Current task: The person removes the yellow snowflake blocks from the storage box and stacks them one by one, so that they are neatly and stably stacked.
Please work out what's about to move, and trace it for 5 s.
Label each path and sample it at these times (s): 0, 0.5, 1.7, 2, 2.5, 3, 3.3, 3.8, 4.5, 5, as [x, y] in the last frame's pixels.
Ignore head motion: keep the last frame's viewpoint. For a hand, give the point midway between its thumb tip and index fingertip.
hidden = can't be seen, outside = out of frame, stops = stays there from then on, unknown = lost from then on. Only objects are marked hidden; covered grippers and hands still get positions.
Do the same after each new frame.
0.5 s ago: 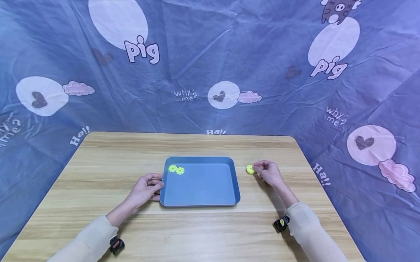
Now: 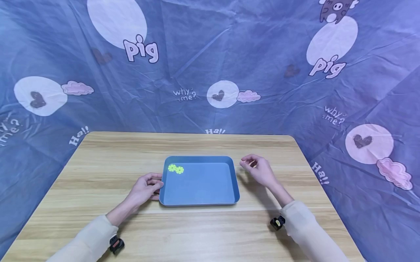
yellow snowflake block: [179, 170] [179, 170] [179, 170] [179, 170] [179, 170] [179, 169] [179, 168] [180, 169] [183, 172] [191, 170]
right hand: [246, 163] [229, 163] [190, 165] [185, 166] [181, 170] [182, 170] [181, 169] [182, 170] [186, 172] [196, 171]

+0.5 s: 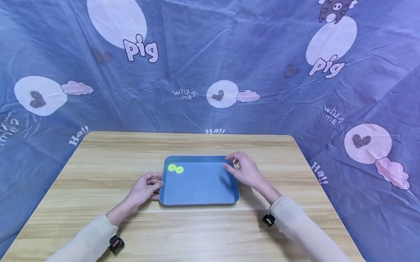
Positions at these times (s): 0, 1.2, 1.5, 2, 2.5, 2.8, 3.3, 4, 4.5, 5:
yellow snowflake block: [179, 170] [179, 170] [179, 170] [179, 170] [179, 168] [179, 167] [180, 169] [183, 171] [191, 170] [204, 169]
right hand: [229, 163] [189, 164] [185, 165] [180, 170] [182, 169] [181, 169] [182, 170] [186, 171] [196, 170] [210, 170]

